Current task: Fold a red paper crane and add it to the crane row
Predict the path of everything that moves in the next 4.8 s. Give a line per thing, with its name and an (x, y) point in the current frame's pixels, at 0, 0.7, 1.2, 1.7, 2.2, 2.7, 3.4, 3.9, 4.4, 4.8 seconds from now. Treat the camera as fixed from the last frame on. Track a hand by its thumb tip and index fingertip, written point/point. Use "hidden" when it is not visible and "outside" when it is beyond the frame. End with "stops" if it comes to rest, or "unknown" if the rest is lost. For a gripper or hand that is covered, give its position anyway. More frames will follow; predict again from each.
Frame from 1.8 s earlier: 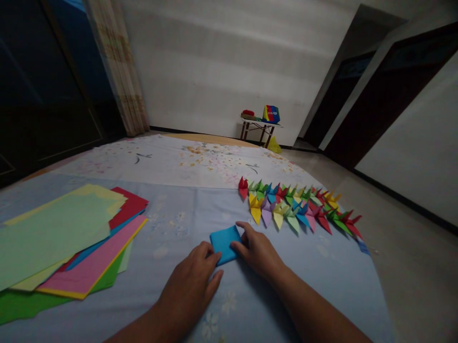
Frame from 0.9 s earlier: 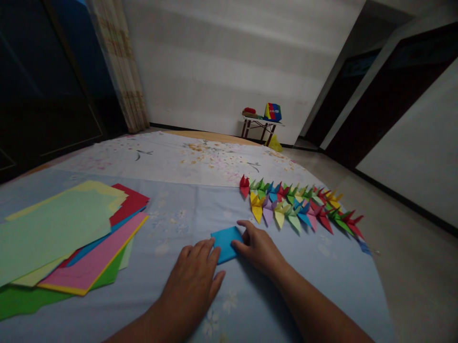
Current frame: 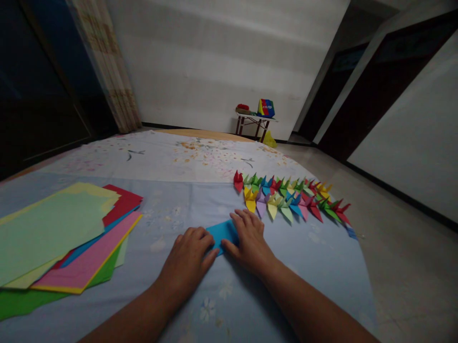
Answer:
blue folded origami paper: (222, 236) (222, 237) (223, 236) (222, 237) (223, 234) (217, 234) (215, 240) (212, 236) stops
left hand: (217, 251)/(215, 249) (217, 252)/(214, 248) (219, 252)/(214, 248) (214, 255)/(214, 244) (214, 248)/(210, 241) (216, 255)/(220, 254) (219, 263)/(223, 251) (218, 261)/(224, 241) (218, 266)/(225, 249) (220, 265)/(224, 249)
right hand: (226, 241)/(231, 215) (240, 241)/(246, 213) (230, 247)/(235, 218) (235, 240)/(234, 220) (233, 243)/(234, 210) (232, 242)/(229, 244) (239, 251)/(235, 248) (230, 236)/(230, 230) stops

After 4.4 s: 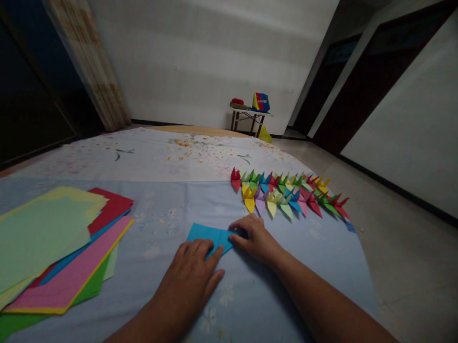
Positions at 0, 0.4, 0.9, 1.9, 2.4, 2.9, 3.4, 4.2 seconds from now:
left hand: (218, 271)/(225, 252) (220, 269)/(224, 252) (213, 253)/(223, 246) (217, 267)/(229, 251) (216, 268)/(228, 253) (216, 267)/(228, 253) (217, 273)/(229, 254) (211, 276)/(220, 266)
right hand: (231, 238)/(229, 231) (230, 238)/(229, 231) (230, 238)/(230, 231) (230, 238)/(232, 222) (233, 237)/(239, 214) (253, 225)/(252, 209) (230, 242)/(234, 224) (247, 231)/(247, 216)

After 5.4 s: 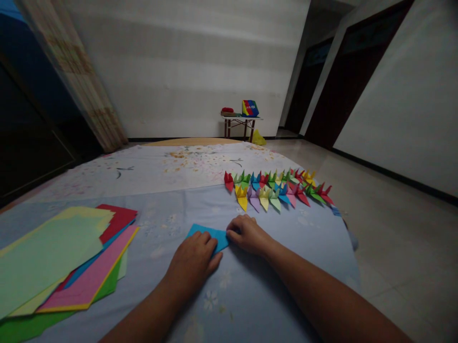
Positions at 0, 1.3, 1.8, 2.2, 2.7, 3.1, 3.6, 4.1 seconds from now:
blue folded origami paper: (211, 236) (219, 241) (216, 238) (216, 236) (212, 233) stops
left hand: (220, 254)/(216, 252) (207, 245)/(211, 238) (208, 248)/(213, 240) (209, 253)/(217, 250) (209, 257)/(220, 244) (210, 259)/(223, 248) stops
right hand: (228, 232)/(228, 234) (222, 230)/(220, 225) (234, 255)/(224, 251) (231, 241)/(234, 239) (216, 230)/(224, 228) (219, 228)/(224, 225) (225, 229)/(230, 228) (223, 230)/(229, 227)

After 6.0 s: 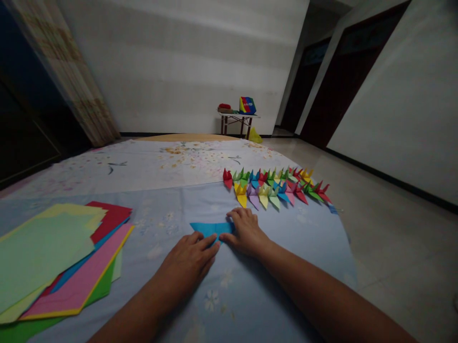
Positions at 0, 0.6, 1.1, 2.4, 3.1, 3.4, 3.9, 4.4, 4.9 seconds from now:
blue folded origami paper: (214, 231) (215, 233) (213, 233) (212, 234) (215, 232) (216, 238) (216, 234) (214, 229) (205, 216)
left hand: (214, 257)/(222, 247) (208, 263)/(218, 255) (208, 263)/(219, 255) (210, 260)/(217, 256) (212, 258)/(219, 253) (216, 240)/(218, 229) (217, 250)/(212, 243) (215, 248)/(214, 246) (201, 226)/(186, 218)
right hand: (222, 235)/(227, 214) (240, 220)/(241, 211) (219, 228)/(225, 219) (226, 221)/(227, 218) (225, 217)/(226, 218) (222, 225)/(223, 224) (224, 219)/(226, 223) (224, 227)/(226, 226) (218, 223)/(214, 214)

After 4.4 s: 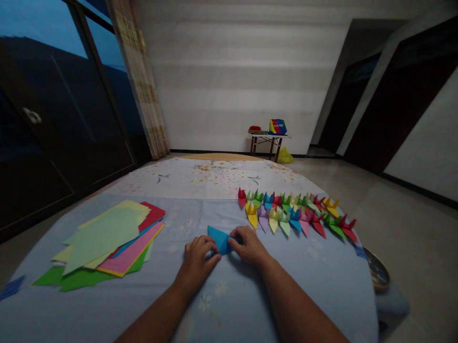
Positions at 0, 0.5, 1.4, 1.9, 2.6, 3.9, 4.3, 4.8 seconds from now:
blue folded origami paper: (220, 240) (214, 227) (219, 219) (220, 223) (218, 228) (227, 233) (225, 232) (228, 235)
left hand: (218, 257)/(218, 255) (209, 234)/(201, 225) (219, 227)/(215, 218) (219, 227)/(216, 219) (222, 229)/(219, 221) (222, 235)/(220, 219) (226, 236)/(222, 222) (224, 237)/(225, 223)
right hand: (230, 241)/(232, 240) (223, 235)/(222, 226) (223, 231)/(224, 230) (222, 234)/(221, 235) (225, 234)/(226, 237) (232, 233)/(226, 221) (229, 236)/(223, 224) (234, 233)/(227, 226)

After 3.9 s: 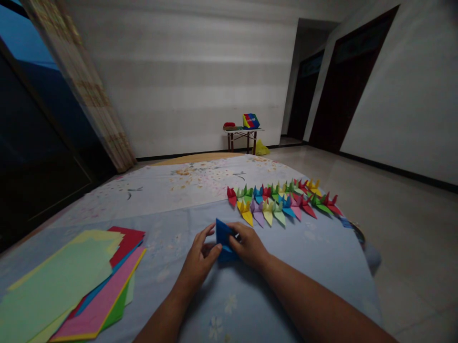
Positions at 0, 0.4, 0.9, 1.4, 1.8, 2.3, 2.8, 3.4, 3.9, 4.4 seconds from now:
blue folded origami paper: (225, 240) (223, 240) (227, 242) (225, 246) (229, 246) (225, 251) (216, 252) (215, 250) (216, 251) (217, 254)
left hand: (221, 244)/(214, 226) (225, 244)/(217, 228) (223, 247)/(221, 230) (215, 235)/(220, 229) (222, 240)/(227, 234) (218, 235)/(222, 240) (214, 239)/(212, 233) (216, 239)/(214, 234) (217, 242)/(212, 232) (217, 244)/(211, 233)
right hand: (230, 238)/(221, 227) (228, 242)/(219, 231) (232, 238)/(223, 232) (230, 240)/(223, 236) (232, 241)/(227, 232) (228, 241)/(221, 240) (233, 243)/(222, 230) (224, 237)/(224, 232) (225, 239)/(224, 234) (227, 244)/(222, 241)

